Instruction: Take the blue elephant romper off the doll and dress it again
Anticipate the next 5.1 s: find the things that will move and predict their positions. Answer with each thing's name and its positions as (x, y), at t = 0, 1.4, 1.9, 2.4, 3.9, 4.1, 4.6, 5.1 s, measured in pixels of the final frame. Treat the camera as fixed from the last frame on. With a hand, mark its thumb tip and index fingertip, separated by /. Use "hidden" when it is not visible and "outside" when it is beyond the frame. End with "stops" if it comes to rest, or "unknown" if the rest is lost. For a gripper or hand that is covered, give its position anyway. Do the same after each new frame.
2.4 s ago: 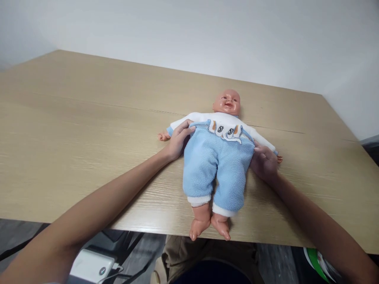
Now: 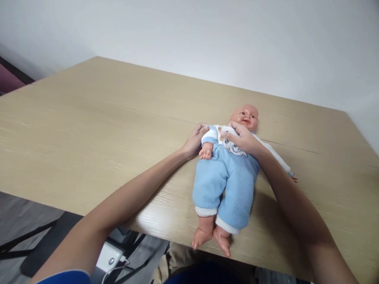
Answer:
left hand: (209, 126)/(205, 131) (225, 128)/(220, 129) unknown
right hand: (217, 133)/(229, 136) (228, 129)/(236, 131) (228, 127)/(236, 130) (229, 128)/(237, 131) (272, 173)/(280, 162) (278, 166)/(291, 156) (261, 142)/(270, 141) (262, 150)/(253, 149)

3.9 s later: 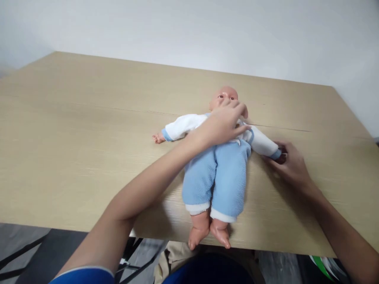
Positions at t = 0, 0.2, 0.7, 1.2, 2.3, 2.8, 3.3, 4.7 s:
left hand: (246, 127)/(244, 120) (254, 133)/(250, 129) (259, 139)/(258, 136) (259, 128)/(249, 128) (238, 119)/(236, 116) (235, 119)/(238, 115) (236, 122)/(238, 119) (196, 137)/(192, 140)
right hand: (263, 157)/(271, 145) (268, 150)/(281, 138) (247, 126)/(257, 124) (249, 135)/(241, 135) unknown

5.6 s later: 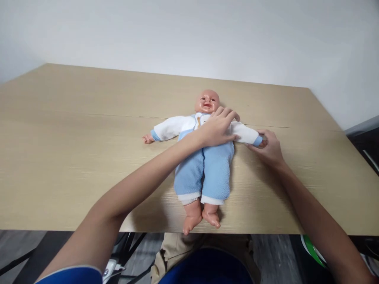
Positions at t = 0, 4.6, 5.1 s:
right hand: (246, 143)/(254, 135) (225, 153)/(224, 153) (226, 155)/(225, 157)

